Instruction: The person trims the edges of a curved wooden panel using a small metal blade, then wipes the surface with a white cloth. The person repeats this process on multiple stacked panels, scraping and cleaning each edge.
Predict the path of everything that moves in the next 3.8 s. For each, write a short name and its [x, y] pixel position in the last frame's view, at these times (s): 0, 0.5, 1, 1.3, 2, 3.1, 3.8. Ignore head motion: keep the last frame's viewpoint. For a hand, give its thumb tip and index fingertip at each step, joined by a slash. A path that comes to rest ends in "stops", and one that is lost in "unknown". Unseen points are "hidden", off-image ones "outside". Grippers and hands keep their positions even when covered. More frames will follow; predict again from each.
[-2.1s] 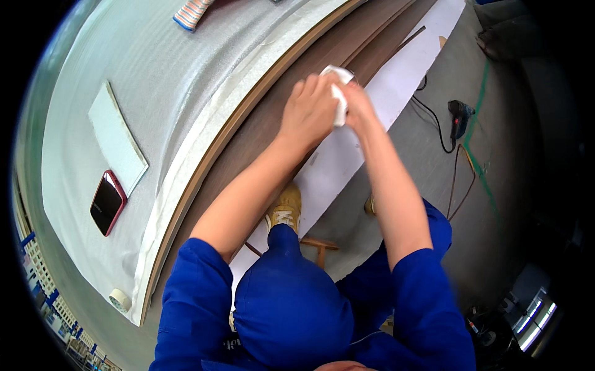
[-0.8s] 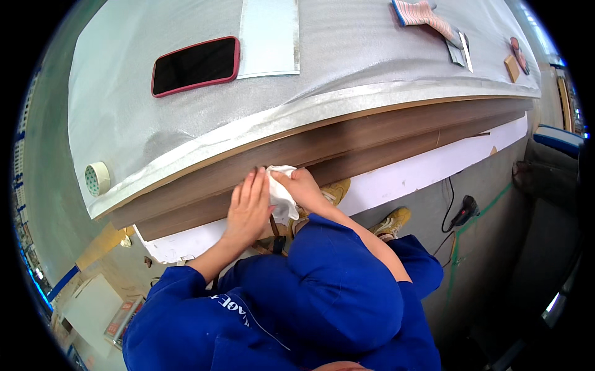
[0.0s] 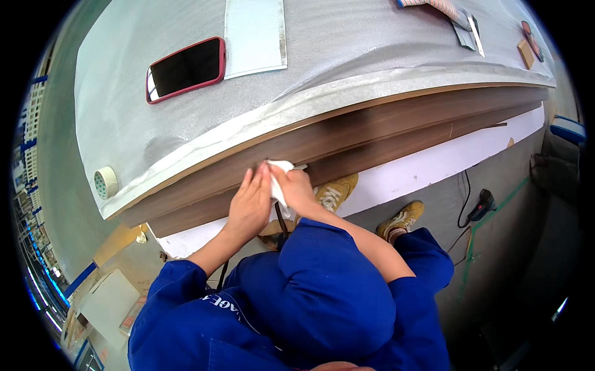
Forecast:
white cloth: [280, 184] [349, 154] [283, 180] [279, 179] [276, 182] [296, 176] [368, 154]
left hand: [269, 196]/[266, 168] [330, 173]/[337, 145] [262, 191]/[271, 170] [268, 177]/[271, 162] [273, 169]/[257, 155] [299, 160]/[281, 151] [370, 134]/[360, 127]
right hand: [273, 164]/[277, 182] [343, 142]/[330, 154] [282, 159]/[284, 181] [277, 162]/[280, 182] [277, 163]/[274, 180] [305, 152]/[295, 177] [377, 130]/[366, 143]

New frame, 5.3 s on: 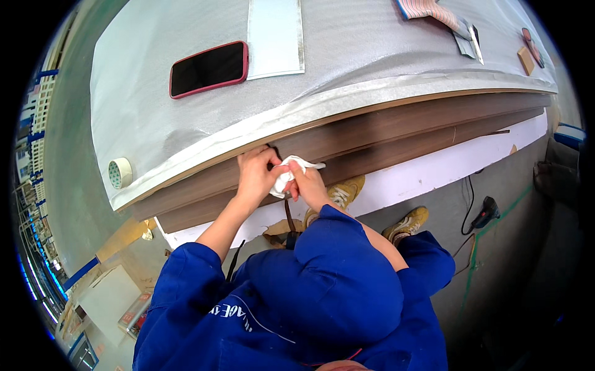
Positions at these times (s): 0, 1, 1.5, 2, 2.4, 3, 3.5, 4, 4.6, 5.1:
white cloth: [287, 175] [278, 180] [309, 168] [372, 144] [349, 155] [285, 175] [350, 154] [343, 161] [266, 185] [310, 170]
left hand: [285, 169]/[273, 166] [278, 172]/[266, 171] [311, 159]/[299, 155] [369, 140]/[360, 135] [345, 149]/[335, 147] [285, 167]/[273, 163] [347, 148]/[339, 144] [335, 156]/[325, 154] [261, 179]/[251, 178] [308, 161]/[300, 158]
right hand: [290, 160]/[285, 186] [281, 167]/[282, 184] [315, 154]/[312, 171] [374, 135]/[375, 148] [348, 144]/[348, 158] [287, 162]/[286, 175] [352, 142]/[350, 159] [338, 151]/[339, 166] [264, 172]/[275, 201] [313, 156]/[313, 182]

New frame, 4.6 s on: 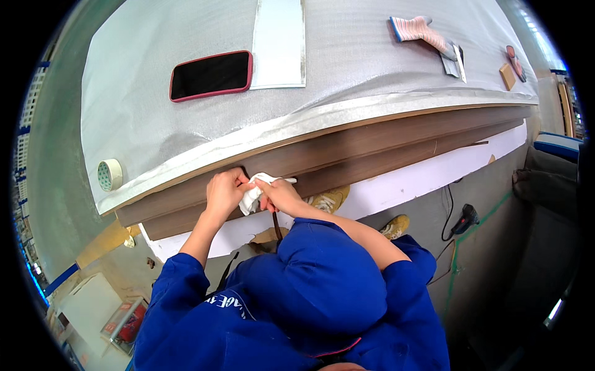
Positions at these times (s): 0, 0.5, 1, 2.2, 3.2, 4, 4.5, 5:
white cloth: [256, 192] [299, 178] [359, 160] [290, 180] [445, 167] [393, 84] stops
left hand: [252, 185]/[243, 184] [299, 169]/[292, 165] [356, 152]/[349, 150] [293, 171]/[284, 167] [288, 195]/[289, 161] [299, 202]/[306, 189] [296, 200]/[296, 196] [290, 202]/[298, 189]
right hand: [256, 178]/[266, 207] [303, 164]/[303, 189] [363, 147]/[366, 174] [296, 165]/[292, 184] [437, 171]/[430, 171] [329, 170]/[321, 178] [312, 167]/[308, 168] [345, 180]/[337, 179]

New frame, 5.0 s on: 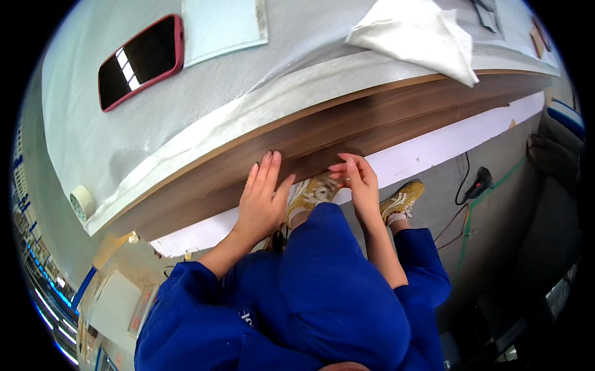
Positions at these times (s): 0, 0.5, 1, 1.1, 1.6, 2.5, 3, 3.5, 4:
small metal blade: [499, 20] [499, 20] [499, 20] [499, 20] [491, 10] [400, 136] [372, 123] [356, 137] [418, 191]
left hand: [283, 193]/[290, 176] [280, 191]/[287, 178] [293, 177]/[298, 171] [297, 175]/[300, 171] [301, 177]/[301, 175] [322, 172]/[326, 166] [325, 184]/[336, 172] [351, 159]/[351, 160] [321, 178]/[321, 174]
right hand: [349, 158]/[339, 155] [346, 72]/[364, 36] [501, 33]/[500, 37] [496, 31]/[494, 36] [480, 20]/[482, 28] [396, 151]/[393, 151] [374, 143]/[373, 137] [359, 164]/[361, 157] [403, 204]/[401, 194]

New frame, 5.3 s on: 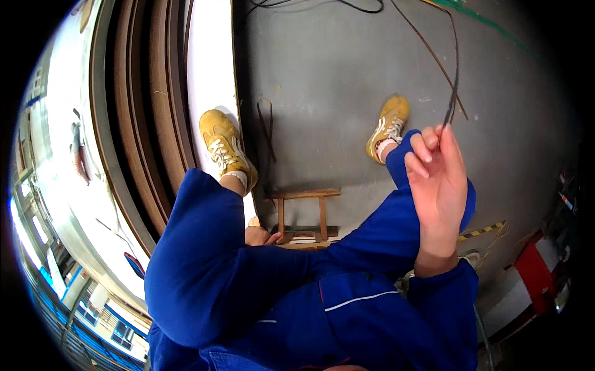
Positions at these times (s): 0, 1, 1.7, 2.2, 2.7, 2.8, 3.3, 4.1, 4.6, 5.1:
white cloth: [106, 200] [106, 200] [106, 200] [106, 200] [106, 200] [106, 200] [106, 200] [106, 200] [118, 218] outside
small metal blade: [451, 107] [357, 79] [311, 52] [323, 86] [315, 21] [307, 3] outside hidden [82, 18] [83, 14]
small wooden folding stool: [303, 221] [328, 119] [320, 95] [310, 112] [316, 46] [315, 28] outside outside stops
left hand: [229, 207]/[227, 205] [264, 157]/[262, 157] [251, 150]/[247, 150] [256, 152]/[253, 155] [265, 84]/[263, 91] [261, 65]/[257, 72] [256, 21]/[249, 27] [118, 158]/[119, 168] [126, 217]/[129, 219] outside
right hand: [452, 130]/[440, 133] [357, 86]/[369, 87] [319, 54]/[323, 52] [332, 89]/[338, 87] [320, 19]/[326, 15] [308, 2]/outside outside unknown

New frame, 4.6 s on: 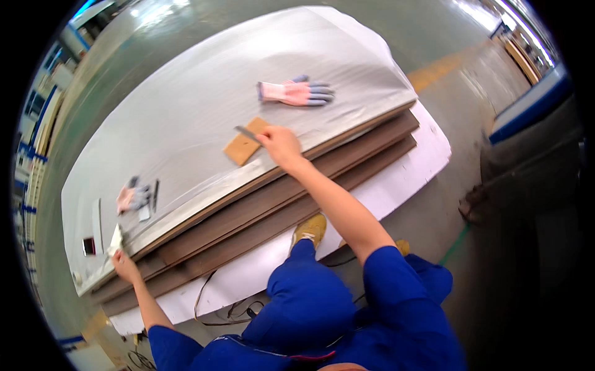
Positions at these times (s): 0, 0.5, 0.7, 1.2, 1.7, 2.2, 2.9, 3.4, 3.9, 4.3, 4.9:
white cloth: [116, 241] [298, 219] [321, 201] [329, 189] [340, 182] [355, 169] [345, 174] [353, 170] [337, 183] [376, 156] [347, 176]
left hand: [121, 252]/[121, 252] [292, 213]/[291, 208] [319, 197]/[318, 191] [325, 188]/[325, 181] [335, 182]/[336, 176] [342, 187]/[351, 174] [339, 192]/[346, 171] [345, 193]/[353, 168] [332, 206]/[336, 179] [369, 180]/[374, 154] [341, 198]/[347, 172]
right hand: [262, 135]/[267, 136] [297, 222]/[291, 209] [317, 201]/[314, 198] [330, 188]/[334, 193] [340, 180]/[345, 188] [358, 168]/[359, 176] [350, 174]/[354, 185] [357, 167]/[354, 177] [337, 180]/[341, 193] [378, 154]/[377, 163] [346, 173]/[347, 186]

